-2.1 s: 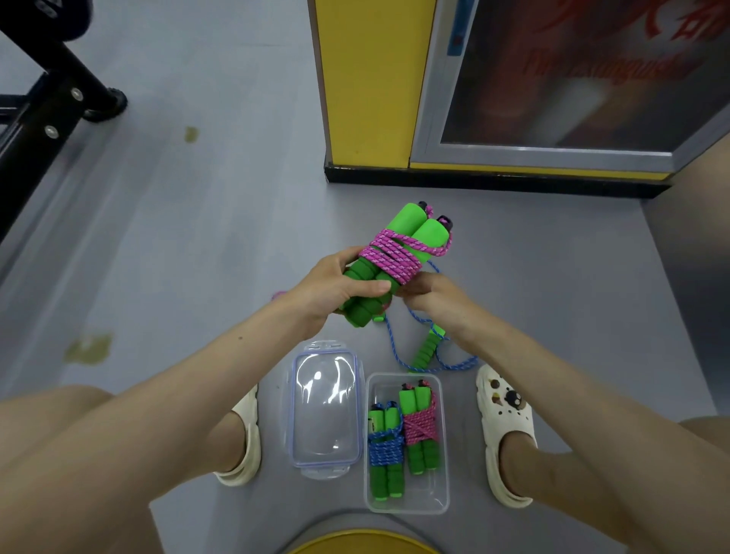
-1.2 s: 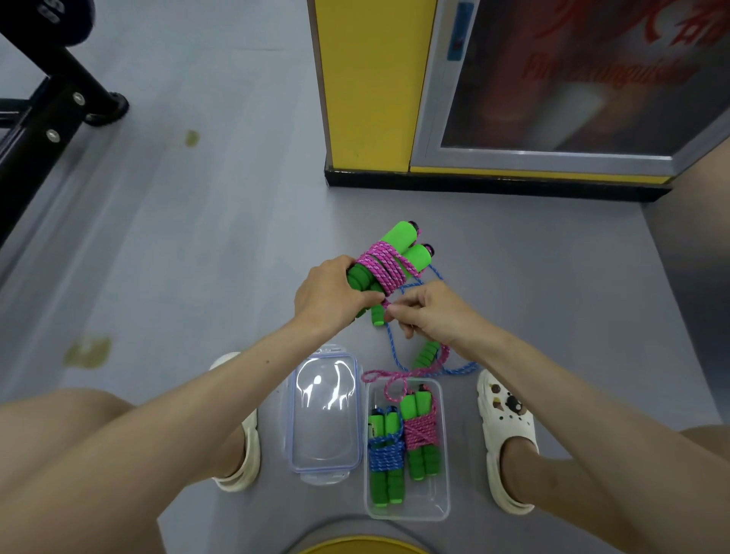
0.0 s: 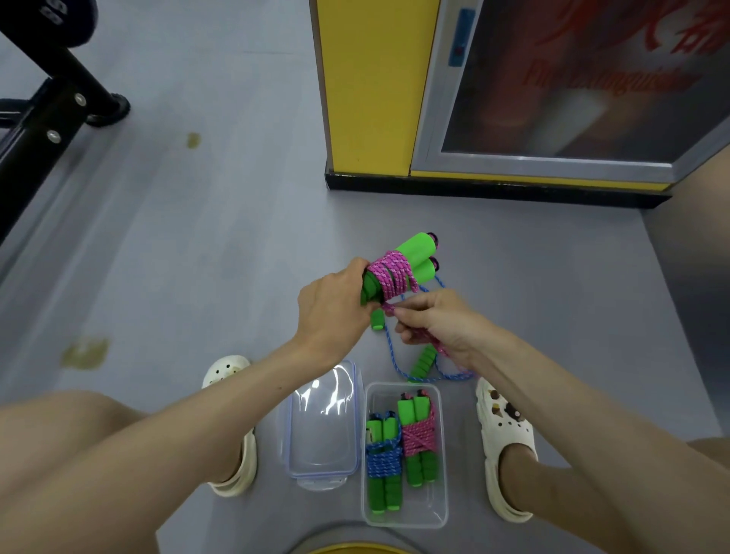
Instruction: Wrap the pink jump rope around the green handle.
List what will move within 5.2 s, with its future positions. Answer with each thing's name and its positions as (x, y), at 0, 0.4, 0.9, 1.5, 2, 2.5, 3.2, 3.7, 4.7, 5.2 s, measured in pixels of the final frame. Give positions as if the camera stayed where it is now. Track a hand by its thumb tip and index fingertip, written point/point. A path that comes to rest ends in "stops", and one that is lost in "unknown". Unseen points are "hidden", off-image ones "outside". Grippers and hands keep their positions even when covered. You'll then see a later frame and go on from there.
pink jump rope with green handles: (392, 274) (403, 286) (404, 275) (413, 270) (386, 270) (382, 269) (405, 276) (393, 287) (390, 286) (403, 275)
left hand: (382, 290)/(366, 265) (340, 333)/(366, 292) (352, 320)/(373, 264) (409, 292)/(370, 247) (394, 305)/(377, 284) (357, 298)/(355, 268) (359, 302)/(399, 263) (396, 300)/(379, 282) (334, 306)/(362, 272) (412, 290)/(377, 242)
right hand: (394, 313)/(388, 315) (385, 312)/(384, 331) (397, 290)/(388, 312) (409, 270)/(419, 311) (388, 304)/(387, 325) (395, 301)/(389, 323) (426, 248)/(446, 292) (409, 274)/(436, 301) (398, 279)/(385, 314) (412, 264)/(426, 291)

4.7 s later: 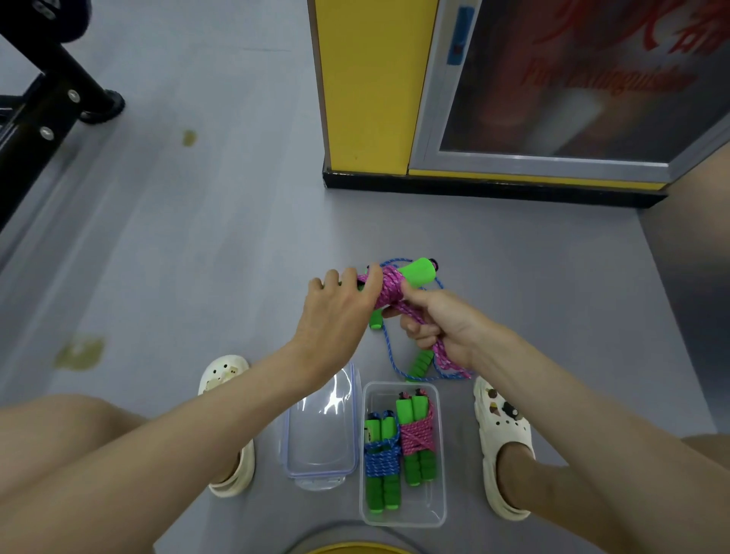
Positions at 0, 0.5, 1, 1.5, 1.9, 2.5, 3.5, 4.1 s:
pink jump rope with green handles: (389, 286) (402, 275) (387, 282) (379, 277) (374, 281) (397, 279) (382, 292) (385, 293)
left hand: (333, 306)/(361, 272) (411, 290)/(376, 241) (394, 306)/(384, 285) (376, 300)/(359, 255) (335, 325)/(343, 271) (348, 305)/(375, 264) (390, 268)/(378, 271) (383, 278)/(388, 288)
right hand: (397, 279)/(384, 314) (412, 264)/(426, 290) (402, 275)/(401, 311) (395, 309)/(390, 326) (398, 317)/(393, 335) (404, 282)/(400, 281) (393, 280)/(384, 268) (395, 277)/(389, 268)

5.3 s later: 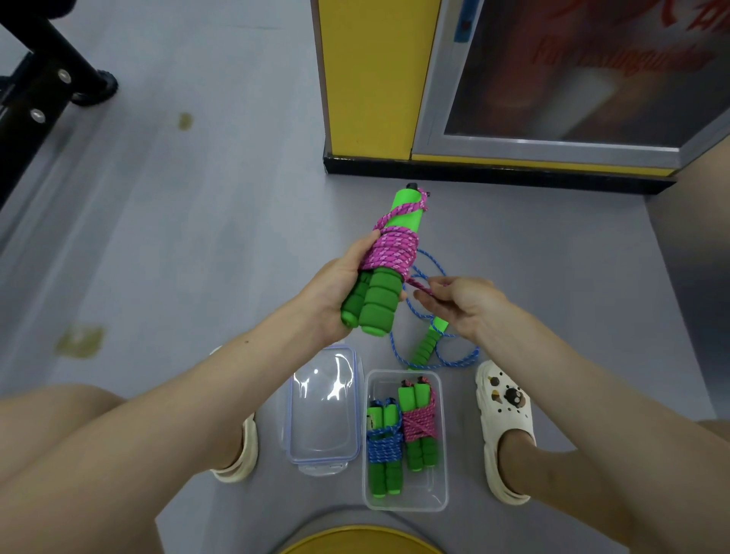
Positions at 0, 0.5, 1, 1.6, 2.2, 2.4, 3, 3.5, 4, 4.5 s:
pink jump rope with green handles: (391, 254) (382, 279) (384, 278) (368, 264) (366, 275) (369, 277) (378, 279) (383, 279) (375, 280) (384, 284)
left hand: (387, 233)/(403, 259) (387, 267)/(382, 268) (397, 270)/(378, 260) (378, 251)/(362, 251) (375, 261)/(359, 261) (380, 263)/(362, 262) (393, 274)/(371, 258) (400, 271)/(373, 260) (394, 272)/(373, 265) (379, 274)/(381, 262)
right hand: (429, 292)/(428, 286) (421, 289)/(423, 289) (421, 299)/(419, 301) (414, 274)/(412, 269) (418, 280)/(427, 283) (416, 286)/(424, 277) (425, 294)/(421, 291) (403, 276)/(411, 284) (398, 285)/(390, 274) (407, 270)/(400, 264)

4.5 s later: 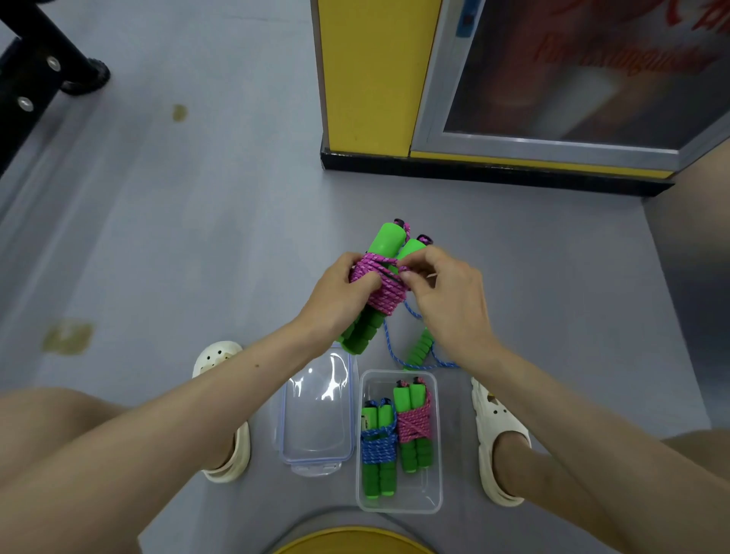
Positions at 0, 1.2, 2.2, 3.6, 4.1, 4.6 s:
pink jump rope with green handles: (381, 284) (362, 289) (364, 289) (367, 284) (371, 280) (368, 299)
left hand: (376, 274)/(378, 261) (360, 275)/(362, 270) (367, 281)/(365, 267) (362, 269)/(367, 256) (367, 267)/(370, 246) (369, 280)/(386, 268)
right hand: (405, 270)/(398, 264) (374, 283)/(365, 276) (367, 292)/(380, 290) (370, 275)/(373, 257) (383, 273)/(373, 258) (381, 288)/(378, 282)

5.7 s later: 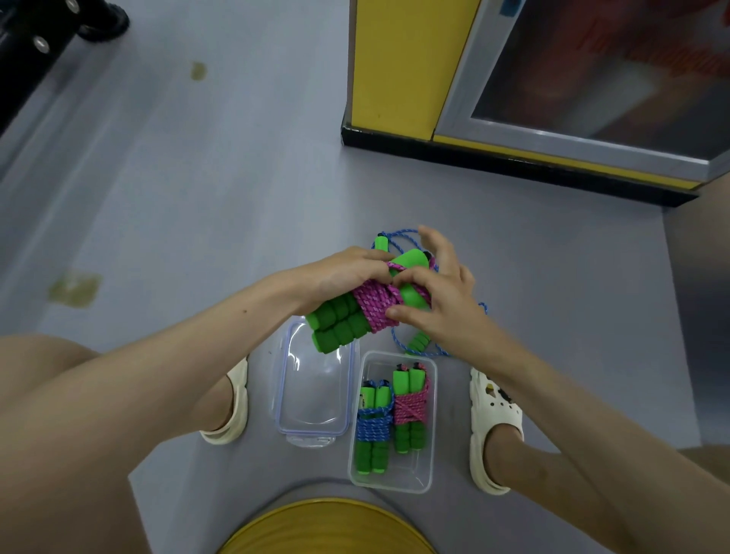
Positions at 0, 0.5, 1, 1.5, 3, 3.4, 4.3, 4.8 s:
pink jump rope with green handles: (375, 303) (374, 311) (367, 326) (354, 349) (384, 309) (384, 304) (388, 293) (392, 276)
left hand: (391, 279)/(411, 277) (393, 296)/(416, 278) (378, 305)/(382, 305) (374, 330)/(382, 329) (392, 290)/(390, 275) (393, 287)/(397, 286) (391, 273)/(395, 272) (414, 297)/(407, 270)
right hand: (382, 310)/(388, 292) (376, 320)/(386, 305) (387, 324)/(381, 324) (371, 348)/(366, 347) (398, 295)/(407, 295) (408, 288)/(412, 289) (401, 279)/(408, 287) (422, 262)/(420, 276)

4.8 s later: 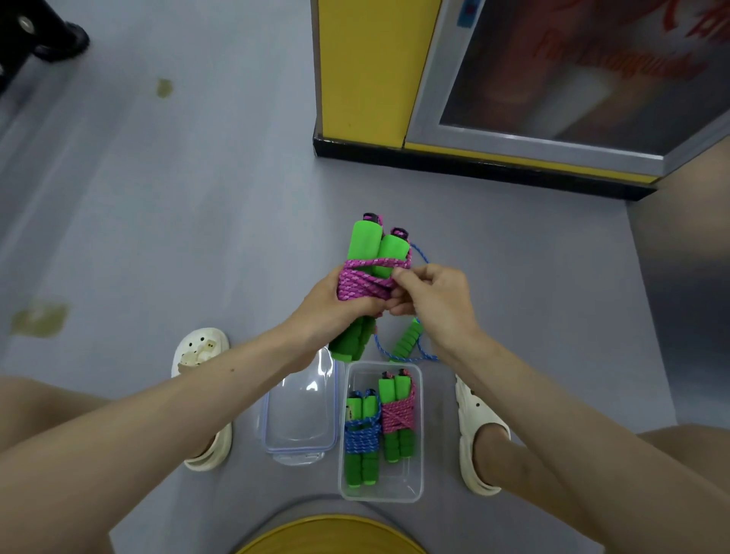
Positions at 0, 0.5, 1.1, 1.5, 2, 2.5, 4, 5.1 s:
pink jump rope with green handles: (366, 287) (366, 288) (372, 297) (374, 292) (375, 304) (377, 309) (387, 299) (433, 390)
left hand: (389, 307)/(382, 279) (381, 303)/(385, 291) (391, 281)/(395, 293) (386, 278)/(402, 297) (402, 300)/(396, 309) (408, 310)/(398, 311) (396, 286)/(394, 286) (403, 346)/(402, 379)
right hand: (396, 271)/(394, 285) (389, 262)/(395, 284) (391, 267)/(398, 292) (409, 256)/(427, 281) (401, 279)/(401, 300) (396, 294)/(402, 267) (420, 267)/(420, 283) (450, 387)/(463, 367)

